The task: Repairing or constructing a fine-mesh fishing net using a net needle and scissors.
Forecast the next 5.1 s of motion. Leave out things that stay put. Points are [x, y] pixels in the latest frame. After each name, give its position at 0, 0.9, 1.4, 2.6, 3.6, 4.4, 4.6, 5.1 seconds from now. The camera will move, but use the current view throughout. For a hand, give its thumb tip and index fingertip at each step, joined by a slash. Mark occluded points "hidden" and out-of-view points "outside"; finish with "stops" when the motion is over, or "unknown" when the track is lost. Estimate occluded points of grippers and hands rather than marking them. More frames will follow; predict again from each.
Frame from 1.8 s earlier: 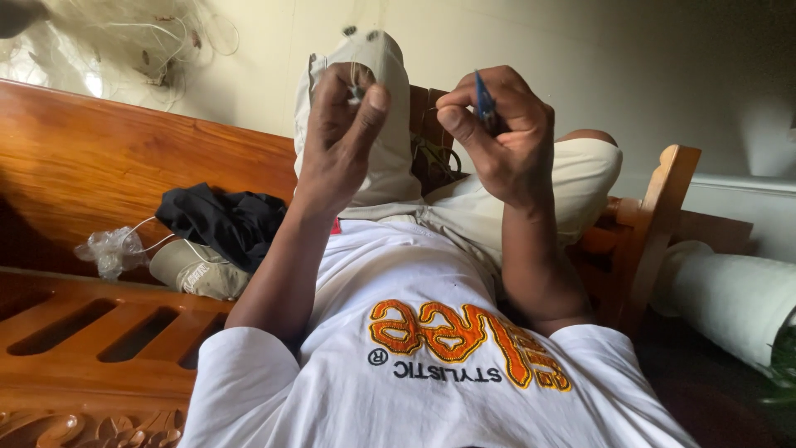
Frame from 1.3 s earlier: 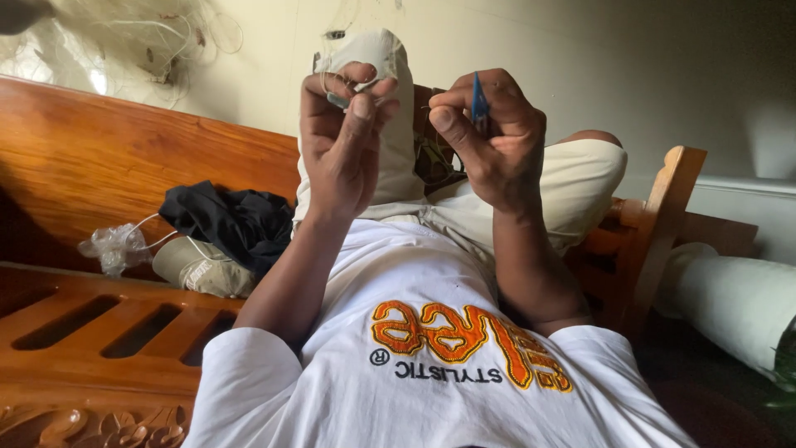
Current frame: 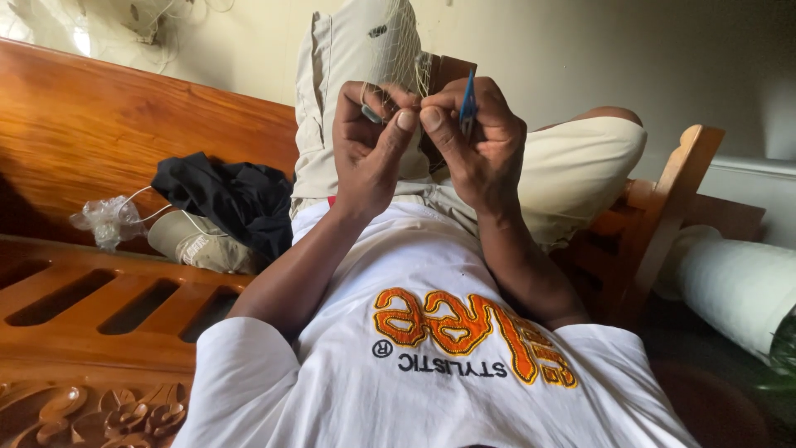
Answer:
blue net needle: [468, 105] [466, 119] [446, 111] [462, 116] [487, 94] [532, 74] [574, 137] [491, 159]
fine-mesh fishing net with small sinkers: [396, 77] [396, 74] [406, 70] [410, 37] [404, 45] [414, 48] [405, 38] [399, 28]
left hand: [408, 116]/[382, 117] [406, 109]/[375, 113] [421, 115]/[393, 118] [437, 74]/[411, 75] [430, 85]/[402, 83] [439, 86]/[413, 88] [430, 77]/[406, 79] [420, 61]/[395, 64]
right hand: [432, 110]/[430, 109] [476, 115]/[446, 91] [463, 102]/[454, 104] [473, 126]/[469, 119] [499, 102]/[507, 85] [514, 93]/[513, 72] [568, 139]/[549, 117] [475, 162]/[464, 176]

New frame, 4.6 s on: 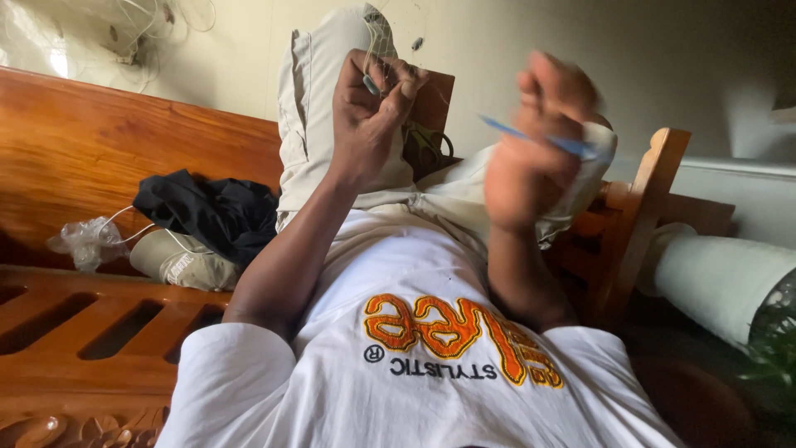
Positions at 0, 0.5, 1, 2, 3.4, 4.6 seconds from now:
blue net needle: [545, 138] [471, 164] [426, 171] [449, 250] [414, 93] [434, 89]
fine-mesh fishing net with small sinkers: [381, 50] [374, 41] [393, 57] [339, 65] [376, 65] [378, 59]
left hand: [407, 86]/[383, 89] [396, 72]/[372, 75] [411, 89]/[382, 90] [362, 97]/[341, 90] [370, 89]/[365, 96] [384, 95]/[374, 95]
right hand: [539, 141]/[520, 121] [456, 168]/[446, 182] [419, 176]/[431, 194] [429, 245]/[410, 237] [421, 85]/[420, 86] [451, 80]/[463, 49]

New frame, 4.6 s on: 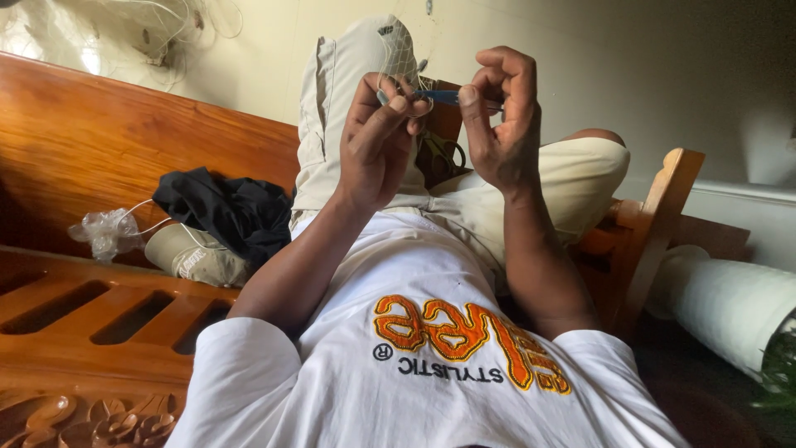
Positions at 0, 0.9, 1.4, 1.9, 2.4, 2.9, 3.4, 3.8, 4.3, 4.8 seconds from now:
blue net needle: [451, 98] [450, 103] [458, 102] [456, 98] [438, 99] [502, 65] [646, 54] [544, 83] [632, 137] [574, 200]
fine-mesh fishing net with small sinkers: [400, 67] [404, 66] [405, 66] [403, 67] [407, 68] [407, 71] [374, 67] [378, 69] [381, 76] [385, 75]
left hand: [404, 102]/[394, 101] [392, 90]/[392, 106] [392, 89]/[389, 107] [402, 97]/[399, 101] [409, 97]/[408, 100] [415, 96]/[415, 106] [368, 103]/[355, 97] [360, 95]/[355, 93] [385, 108]/[360, 100] [395, 111]/[369, 114]
right hand: [468, 90]/[481, 62] [473, 99]/[486, 52] [481, 98]/[496, 50] [481, 95]/[496, 46] [461, 103]/[475, 53] [490, 73]/[498, 56] [620, 76]/[648, 28] [508, 95]/[501, 109] [615, 139]/[596, 133] [530, 207]/[514, 204]

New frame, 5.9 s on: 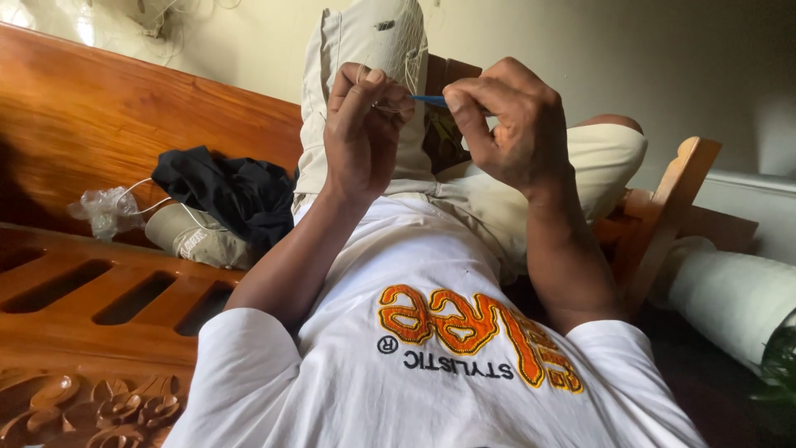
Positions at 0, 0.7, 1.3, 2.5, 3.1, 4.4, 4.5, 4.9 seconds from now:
blue net needle: [438, 101] [440, 99] [464, 105] [583, 247] [469, 285] [448, 73] [448, 71] [447, 82]
fine-mesh fishing net with small sinkers: [400, 65] [407, 58] [418, 51] [396, 59] [393, 53] [396, 52] stops
left hand: [380, 77]/[370, 94] [399, 79]/[388, 96] [424, 76]/[415, 89] [383, 76]/[371, 84] [403, 66]/[370, 81] [394, 86]/[374, 75] [395, 87]/[374, 76] [405, 89]/[386, 76]
right hand: [454, 95]/[449, 92] [453, 89]/[451, 92] [453, 102]/[457, 83] [530, 244]/[510, 231] [429, 286]/[415, 281] [460, 62]/[461, 49] [459, 58]/[463, 50] [463, 67]/[465, 68]

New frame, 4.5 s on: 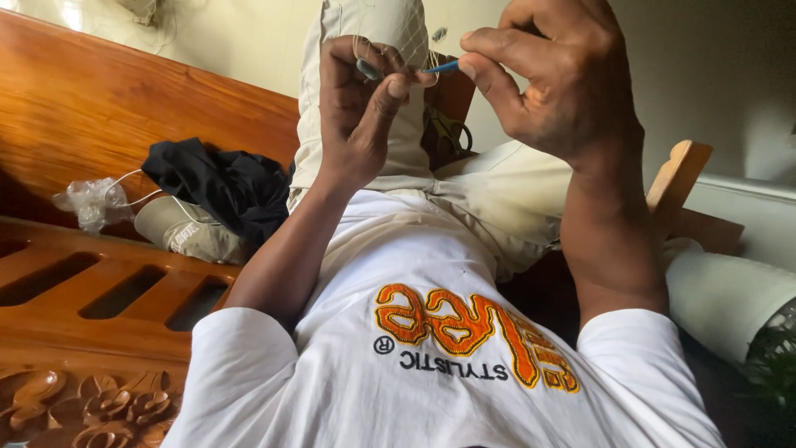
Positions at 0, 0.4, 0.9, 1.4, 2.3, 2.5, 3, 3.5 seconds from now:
blue net needle: [453, 66] [451, 77] [440, 96] [527, 98] [474, 271] [560, 213] [442, 54] [463, 38]
fine-mesh fishing net with small sinkers: [400, 45] [404, 49] [442, 47] [391, 19] [395, 35] [395, 38] [396, 46] [405, 49]
left hand: [400, 81]/[378, 69] [409, 83]/[390, 69] [441, 77]/[445, 53] [402, 55]/[384, 39] [421, 75]/[376, 59] [399, 65]/[383, 67] [394, 70]/[387, 78] [415, 88]/[396, 78]
right hand: [464, 53]/[469, 45] [467, 63]/[470, 63] [436, 105]/[437, 78] [502, 112]/[514, 92] [450, 261]/[433, 245] [526, 226]/[506, 184] [460, 45]/[454, 32] [474, 57]/[460, 24]

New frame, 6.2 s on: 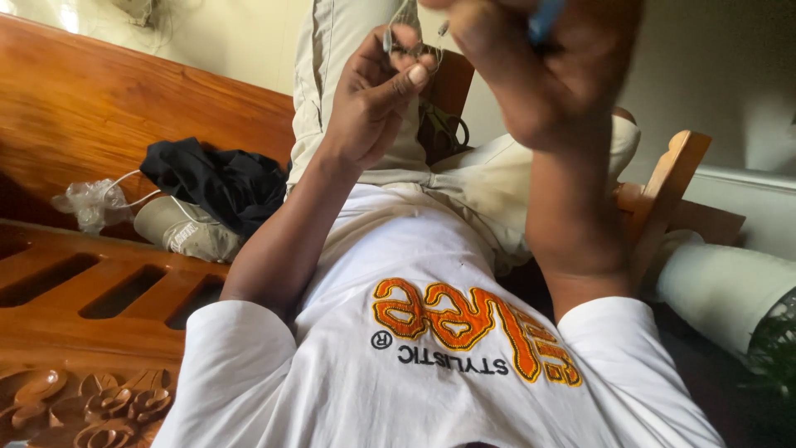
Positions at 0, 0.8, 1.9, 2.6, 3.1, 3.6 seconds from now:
blue net needle: [545, 17] [485, 261] [446, 63] [486, 69] [497, 94] [548, 140]
fine-mesh fishing net with small sinkers: [408, 32] [392, 26] [406, 26] outside [385, 6] [383, 30]
left hand: [425, 71]/[413, 41] [402, 68]/[392, 63] [403, 56]/[401, 78] [443, 23]/[439, 37] [378, 32]/[370, 37] [369, 52]/[367, 52]
right hand: outside/[465, 44] [455, 276]/[427, 214] [461, 60]/[453, 54] [463, 45]/[454, 27] [478, 106]/[484, 88] [512, 145]/[498, 146]

